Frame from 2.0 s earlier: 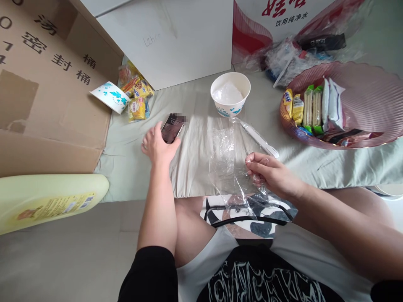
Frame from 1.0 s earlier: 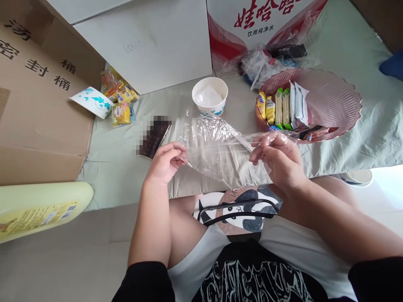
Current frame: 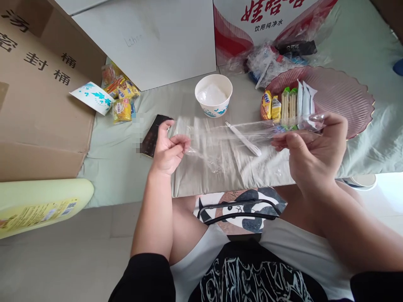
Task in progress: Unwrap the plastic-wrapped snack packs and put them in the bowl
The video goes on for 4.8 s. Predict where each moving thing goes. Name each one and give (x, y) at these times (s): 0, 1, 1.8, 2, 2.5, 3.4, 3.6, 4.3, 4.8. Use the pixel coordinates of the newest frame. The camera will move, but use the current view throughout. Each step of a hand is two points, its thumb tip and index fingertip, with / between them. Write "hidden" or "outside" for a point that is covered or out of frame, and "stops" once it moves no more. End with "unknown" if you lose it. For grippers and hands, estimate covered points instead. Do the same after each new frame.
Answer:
clear plastic wrap sheet: (230, 144) (212, 162) (227, 177) (239, 155) (227, 162) (230, 174) (233, 168) (223, 162) (223, 166)
left hand: (186, 147)/(177, 126) (168, 137)/(167, 147) (194, 122)/(212, 125) (225, 165)/(232, 136) (212, 132)/(218, 138) (225, 149)/(221, 138) (230, 158)/(227, 141) (221, 136)/(223, 139) (223, 139)/(222, 137)
right hand: (284, 133)/(305, 123) (281, 160)/(280, 157) (223, 169)/(231, 170) (235, 148)/(239, 151) (239, 146)/(238, 141) (238, 162)/(242, 161) (244, 156)/(250, 166) (232, 172)/(233, 175) (227, 188)/(233, 189)

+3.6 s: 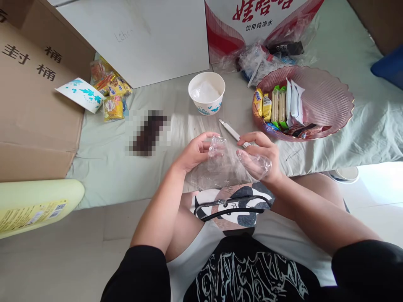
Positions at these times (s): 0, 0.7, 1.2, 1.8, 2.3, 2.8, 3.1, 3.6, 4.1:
clear plastic wrap sheet: (227, 164) (217, 159) (217, 162) (214, 163) (226, 151) (222, 148) (220, 149) (233, 146) (226, 148)
left hand: (223, 154)/(220, 138) (215, 133)/(217, 137) (216, 136)/(215, 135) (209, 139)/(197, 146) (218, 148)/(213, 131) (212, 144)/(210, 140) (201, 138)/(201, 144) (233, 155)/(226, 133) (225, 141)/(221, 129)
right hand: (237, 152)/(242, 162) (225, 168)/(226, 170) (221, 183)/(226, 184) unknown

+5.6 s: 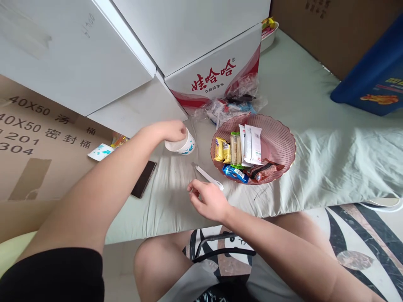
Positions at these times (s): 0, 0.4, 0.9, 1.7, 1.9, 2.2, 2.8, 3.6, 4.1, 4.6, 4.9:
white utility knife: (208, 177) (208, 177) (208, 177) hidden hidden hidden (207, 180) (187, 186) (196, 187) (209, 173) (211, 161)
dark snack packs with red trim: (217, 110) (230, 109) (226, 108) (191, 186) (193, 191) (188, 187) (175, 180) (183, 176) (155, 175) (178, 179) (192, 186)
clear plastic wrap sheet: hidden (230, 109) (225, 109) (187, 177) (192, 187) (187, 183) (175, 179) (183, 176) (155, 174) (179, 178) (187, 185)
right hand: (192, 196)/(187, 194) (192, 195)/(188, 193) (195, 194)/(190, 194) (207, 190)/(201, 171) (203, 194)/(191, 176) (200, 192)/(190, 187) (212, 190)/(207, 178) (190, 200)/(197, 192) (202, 196)/(201, 189) (213, 181)/(208, 178) (220, 169)/(216, 166)

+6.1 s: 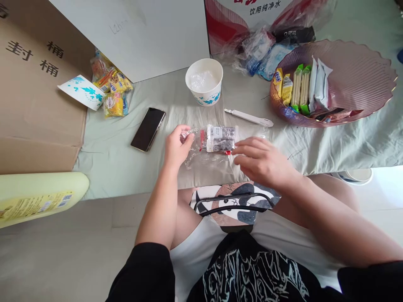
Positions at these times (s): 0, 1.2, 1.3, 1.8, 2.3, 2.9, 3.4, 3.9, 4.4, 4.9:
dark snack packs with red trim: (219, 139) (233, 133) (245, 129) (374, 55) (355, 78) stops
clear plastic wrap sheet: (208, 151) (212, 155) (211, 149) (226, 151) (223, 156) (221, 143) (224, 129) (226, 142) (230, 147) (231, 147)
left hand: (192, 135)/(191, 132) (193, 121)/(190, 134) (193, 121)/(190, 133) (205, 121)/(201, 135) (197, 121)/(198, 139) (161, 119)/(184, 139) (189, 127)/(181, 126) (175, 118)/(171, 123) (180, 128)/(172, 135) (172, 124)/(177, 132)
right hand: (240, 160)/(236, 167) (236, 139)/(229, 127) (244, 135)/(235, 123) (364, 56)/(375, 62) (258, 124)/(259, 115) (236, 139)/(239, 141) (273, 119)/(268, 122) (264, 130)/(269, 111) (285, 120)/(284, 124) (299, 114)/(278, 130)

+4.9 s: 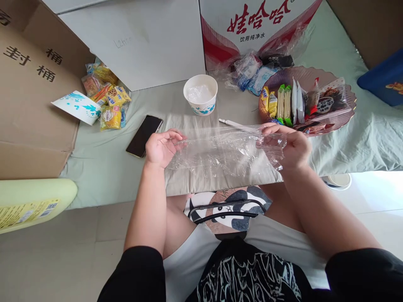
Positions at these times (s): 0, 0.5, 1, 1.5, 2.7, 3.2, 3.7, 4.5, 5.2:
clear plastic wrap sheet: (225, 154) (226, 154) (217, 164) (221, 154) (220, 145) (219, 141) (225, 146) (194, 70) (201, 91)
left hand: (170, 132)/(175, 139) (172, 143)/(172, 129) (188, 128)/(194, 119) (214, 146)/(212, 143) (208, 145)/(203, 143) (204, 143)/(195, 132) (223, 145)/(223, 150) (197, 90)/(192, 87) (229, 58)/(237, 53)
right hand: (283, 126)/(266, 139) (289, 139)/(259, 138) (217, 168)/(225, 168) (231, 146)/(229, 145) (230, 144)/(232, 142) (233, 144)/(240, 136) (228, 144)/(234, 145) (231, 129)/(229, 130) (226, 130)/(226, 130)

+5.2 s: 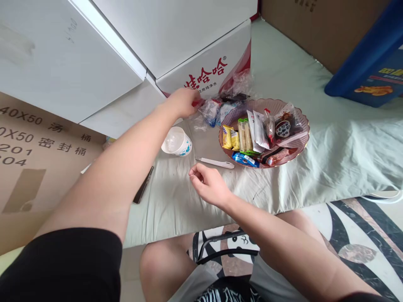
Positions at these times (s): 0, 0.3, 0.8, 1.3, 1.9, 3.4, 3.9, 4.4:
white utility knife: (216, 163) (216, 163) (216, 163) (216, 163) (216, 163) (216, 163) (215, 167) (201, 177)
plastic-wrapped blue and red snack pack: (210, 111) (215, 112) (209, 117) (195, 111) (193, 185) (188, 173) (177, 173) (180, 173)
left hand: (191, 111)/(197, 105) (208, 113)/(218, 102) (202, 119)/(209, 111) (187, 119)/(181, 103) (187, 183)/(186, 171) (187, 182)/(183, 167) (181, 180)/(168, 164) (185, 181)/(177, 167)
right hand: (191, 178)/(190, 179) (191, 180)/(188, 180) (197, 184)/(194, 185) (202, 178)/(198, 177) (199, 194)/(196, 193) (203, 196)/(192, 189) (221, 175)/(218, 169) (208, 189)/(202, 183)

